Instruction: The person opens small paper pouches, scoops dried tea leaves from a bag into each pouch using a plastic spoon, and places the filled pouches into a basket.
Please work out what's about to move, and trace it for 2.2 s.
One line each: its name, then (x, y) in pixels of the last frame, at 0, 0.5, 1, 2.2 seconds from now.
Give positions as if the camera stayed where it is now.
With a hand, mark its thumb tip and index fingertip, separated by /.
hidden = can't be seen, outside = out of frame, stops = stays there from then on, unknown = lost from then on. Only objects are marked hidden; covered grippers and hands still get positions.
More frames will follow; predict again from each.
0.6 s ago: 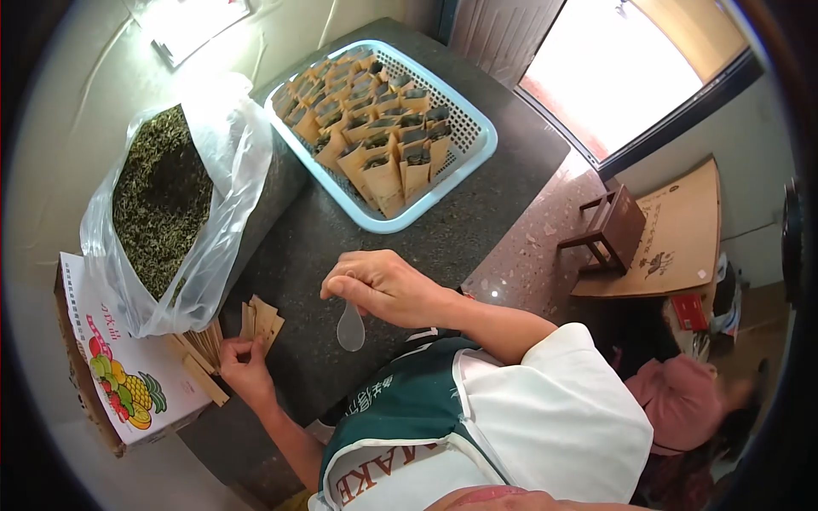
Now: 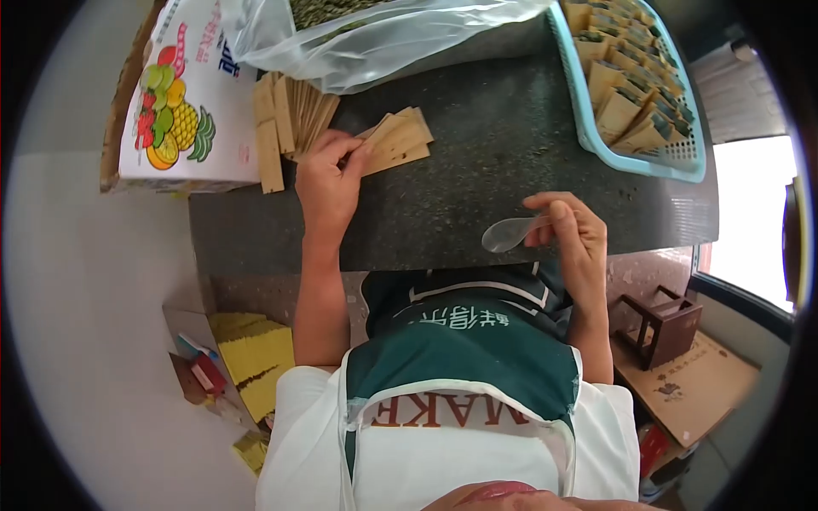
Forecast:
clear plastic spoon: (518, 230) (488, 154) (489, 151) (538, 21)
small brown paper pouch: (383, 139) (362, 166) (440, 172) (465, 77)
left hand: (366, 149)/(358, 142) (352, 180)/(336, 180) (451, 194)/(426, 123) (505, 136)/(462, 22)
right hand: (553, 203)/(528, 205) (537, 136)/(509, 138) (499, 135)/(483, 142) outside/(534, 9)

